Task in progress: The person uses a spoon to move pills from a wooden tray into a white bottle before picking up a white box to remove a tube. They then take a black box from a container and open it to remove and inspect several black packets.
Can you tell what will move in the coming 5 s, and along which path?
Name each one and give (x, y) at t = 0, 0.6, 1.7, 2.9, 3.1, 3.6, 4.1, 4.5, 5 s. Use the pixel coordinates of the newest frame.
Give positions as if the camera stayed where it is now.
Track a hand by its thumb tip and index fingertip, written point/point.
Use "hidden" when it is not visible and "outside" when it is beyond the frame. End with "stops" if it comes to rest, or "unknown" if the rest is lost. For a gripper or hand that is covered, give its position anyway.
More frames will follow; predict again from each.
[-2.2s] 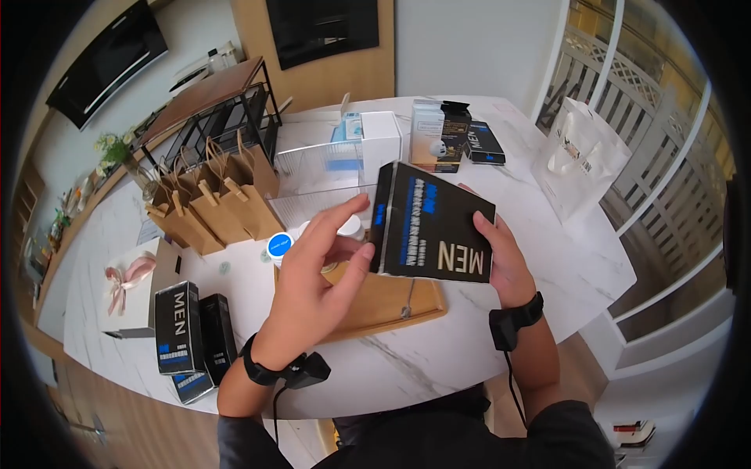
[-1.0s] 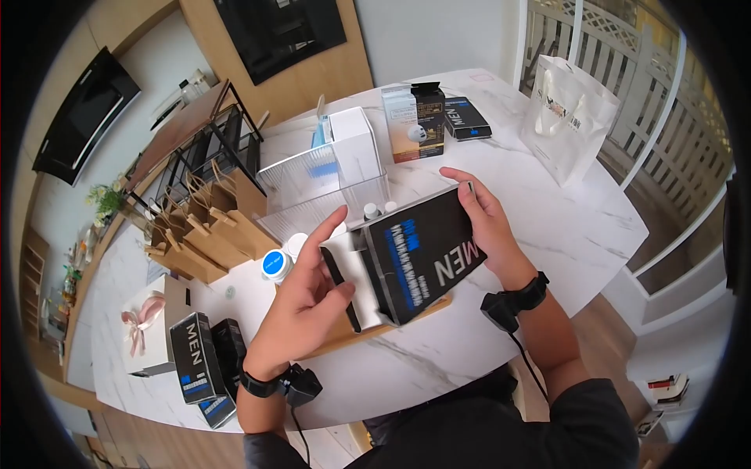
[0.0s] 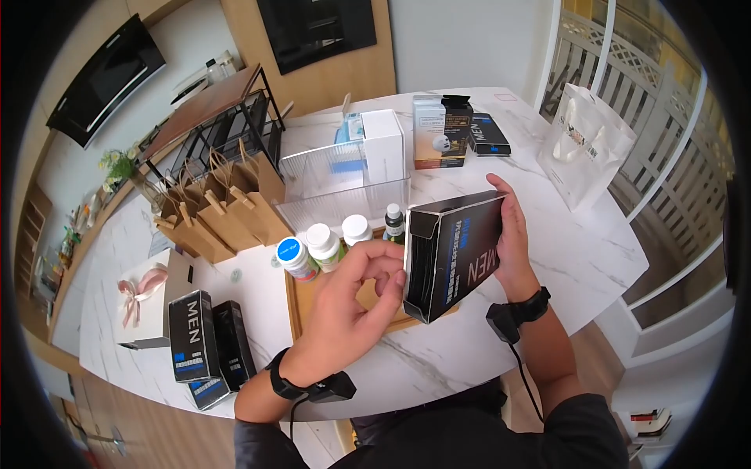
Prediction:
black MEN box: (454, 252) (460, 255) (470, 239) (473, 201) (477, 214) (474, 224) (469, 219) (464, 224) (457, 224)
black MEN packet: hidden hidden (391, 265) (321, 277) (367, 204) (363, 202) (355, 215) (354, 211) (401, 205)
left hand: (400, 281)/(398, 261) (414, 303)/(414, 258) (364, 280)/(345, 261) (225, 301)/(211, 276) (264, 203)/(252, 178) (281, 179)/(275, 167) (275, 189)/(273, 172) (279, 186)/(274, 169) (364, 192)/(364, 176)
right hand: (507, 193)/(484, 177) (516, 196)/(492, 176) (521, 189)/(505, 170) (521, 179)/(497, 171) (521, 179)/(495, 171) (513, 182)/(490, 175) (515, 181)/(492, 174) (509, 183)/(487, 178) (505, 185)/(485, 180)

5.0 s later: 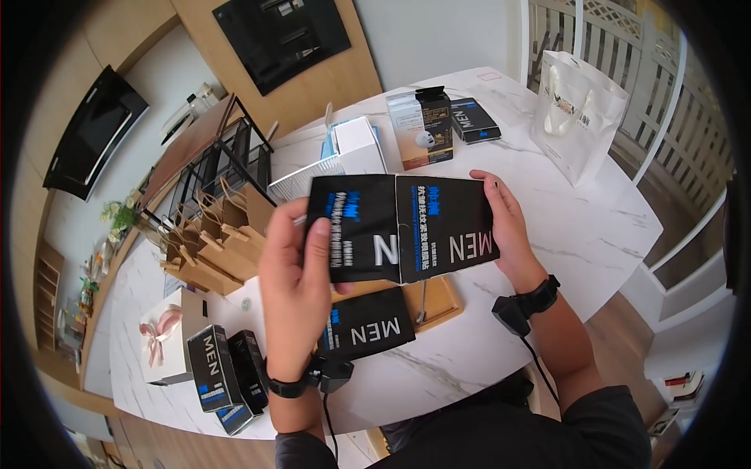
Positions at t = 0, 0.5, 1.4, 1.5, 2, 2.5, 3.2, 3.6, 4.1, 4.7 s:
black MEN box: (446, 226) (442, 233) (458, 218) (466, 221) (500, 248) (487, 267) (492, 271) (482, 253) (463, 245) (441, 273)
black MEN packet: (366, 229) (379, 242) hidden hidden hidden hidden hidden hidden hidden hidden
black MEN packet: (368, 324) (368, 324) (368, 324) (368, 324) (378, 322) (375, 320) (374, 326) (361, 322) (343, 330) (347, 351)
left hand: (325, 225)/(325, 206) (376, 245)/(378, 235) (387, 273)/(389, 246) (386, 306)/(389, 274) (387, 349)/(379, 305) (381, 353)/(360, 320) (365, 320)/(363, 291) (345, 308)/(342, 288) (306, 304)/(310, 287) (341, 307)/(339, 295)
right hand: (490, 177)/(469, 175) (489, 178)/(471, 172) (491, 175)/(464, 177) (491, 175)/(458, 184) (489, 194)/(460, 186) (495, 180)/(459, 182) (494, 182)/(456, 185) (485, 182)/(456, 184) (484, 179)/(454, 188) (450, 210)/(433, 216)

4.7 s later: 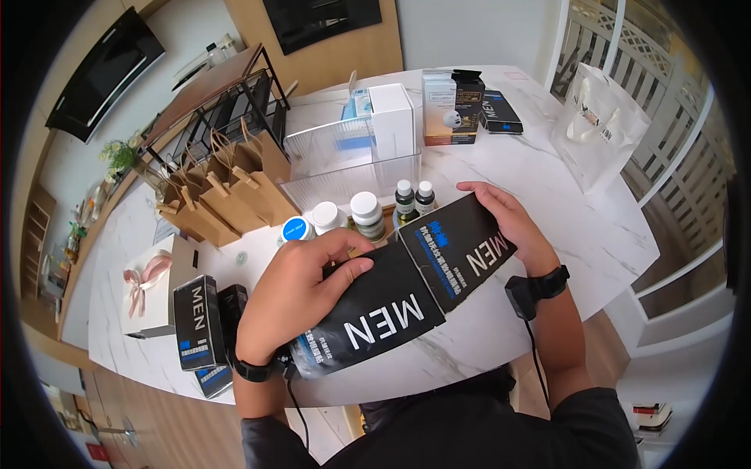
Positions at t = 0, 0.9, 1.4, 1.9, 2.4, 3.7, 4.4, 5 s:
black MEN box: (459, 247) (466, 215) (467, 206) (488, 178) (498, 179) (490, 192) (464, 200) (462, 212)
black MEN packet: (364, 312) (393, 216) (398, 198) (496, 119) (516, 134) hidden hidden hidden
black MEN packet: hidden (410, 283) (410, 283) (410, 283) (410, 283) (387, 289) (335, 196) (365, 213)
left hand: (365, 263)/(363, 250) (299, 217)/(313, 172) (408, 290)/(350, 184) (427, 304)/(384, 207) (425, 307)/(394, 221) (378, 328)/(373, 273) (303, 258)/(316, 218) (355, 280)/(393, 240)
right hand: (478, 186)/(458, 190) (483, 181)/(461, 188) (487, 178)/(464, 184) (500, 183)/(477, 185) (501, 181)/(477, 182) (512, 167)/(487, 169) (496, 173)/(473, 180) (488, 177)/(470, 182)

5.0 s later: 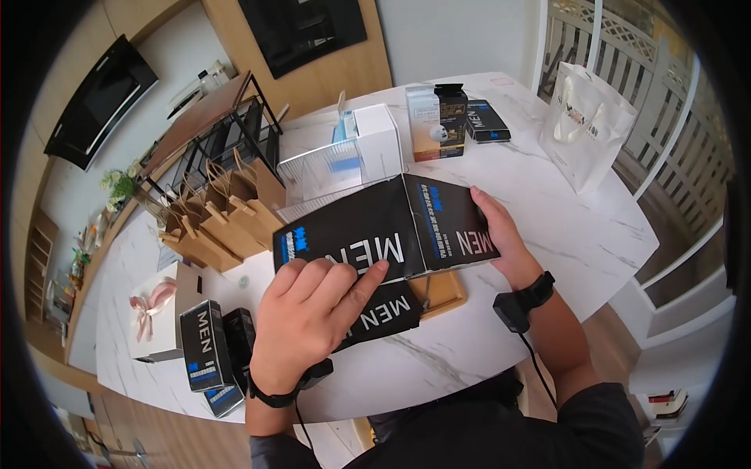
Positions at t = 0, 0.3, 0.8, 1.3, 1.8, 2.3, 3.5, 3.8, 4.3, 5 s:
black MEN box: (451, 225) (447, 226) (442, 237) (439, 240) (435, 237) (440, 235) (450, 210) (456, 212) (461, 201) (451, 219)
black MEN packet: (375, 313) (375, 313) (375, 313) (375, 313) (375, 313) (375, 313) (375, 313) (385, 308) (316, 254) (358, 229)
left hand: (345, 299)/(377, 260) (348, 300)/(378, 265) (366, 293)/(397, 271) (359, 285)/(381, 252) (352, 274)/(368, 248) (401, 296)/(415, 248) (361, 299)/(354, 262) (377, 338)/(378, 291) (290, 275)/(291, 255) (348, 299)/(381, 268)
right hand: (473, 189)/(457, 195) (474, 188)/(458, 192) (465, 196)/(449, 200) (462, 198)/(447, 206) (463, 199)/(451, 207) (459, 202)/(443, 211) (484, 185)/(462, 187) (488, 183)/(464, 190) (494, 178)/(469, 185) (482, 185)/(461, 182)

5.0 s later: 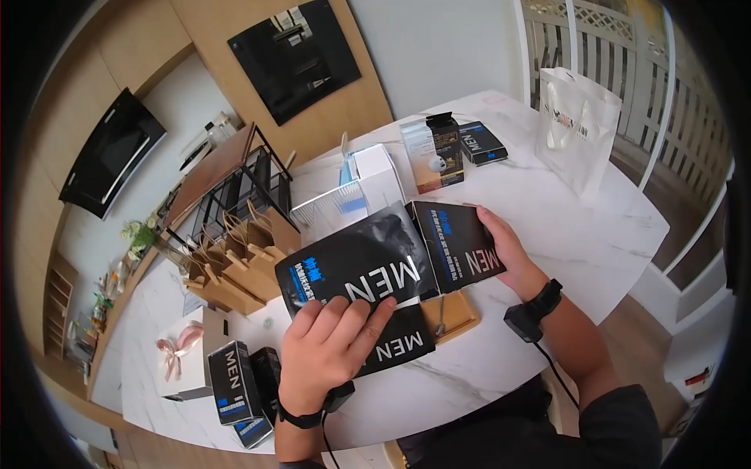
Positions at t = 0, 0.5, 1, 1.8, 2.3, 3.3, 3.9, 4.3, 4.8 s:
black MEN box: (455, 245) (449, 249) (448, 258) (444, 254) (443, 257) (449, 241) (453, 234) (461, 234) (455, 237)
black MEN packet: (354, 265) (358, 278) (367, 286) (371, 264) (370, 269) hidden hidden hidden hidden
black MEN packet: (391, 341) (391, 341) (391, 341) (391, 341) (391, 341) (391, 341) (273, 272) (370, 263) (357, 267)
left hand: (361, 328)/(386, 298) (369, 328)/(396, 302) (388, 335)/(419, 320) (379, 327)/(320, 251) (402, 318)/(306, 265) (384, 369)/(376, 326) (265, 325)/(260, 306) (330, 299)/(353, 275) (327, 305)/(343, 282)
right hand: (480, 207)/(460, 208) (478, 209)/(463, 209) (469, 218)/(452, 221) (470, 218)/(454, 221) (471, 217)/(456, 218) (478, 210)/(456, 218) (483, 205)/(461, 212) (485, 202)/(463, 208) (486, 201)/(468, 206)

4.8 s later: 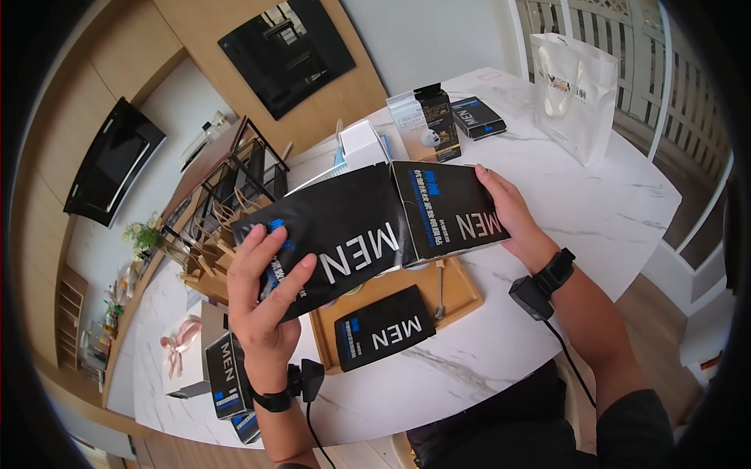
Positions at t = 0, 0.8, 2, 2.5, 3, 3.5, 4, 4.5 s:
black MEN box: (449, 209) (444, 215) (444, 217) (444, 218) (444, 219) (434, 237) (435, 221) (446, 196)
black MEN packet: (329, 238) (325, 245) (328, 243) (327, 244) (330, 245) (357, 259) hidden hidden
left hand: (303, 283)/(314, 255) (283, 297)/(311, 259) (298, 288)/(312, 262) (303, 291)/(311, 266) (301, 291)/(314, 266) (334, 302)/(351, 243) (395, 302)/(350, 236) (398, 362)/(390, 303)
right hand: (479, 167)/(461, 175) (478, 169)/(461, 171) (474, 173)/(457, 180) (473, 173)/(457, 183) (474, 172)/(457, 180) (463, 182)/(449, 187) (472, 176)/(455, 182) (481, 171)/(459, 183)

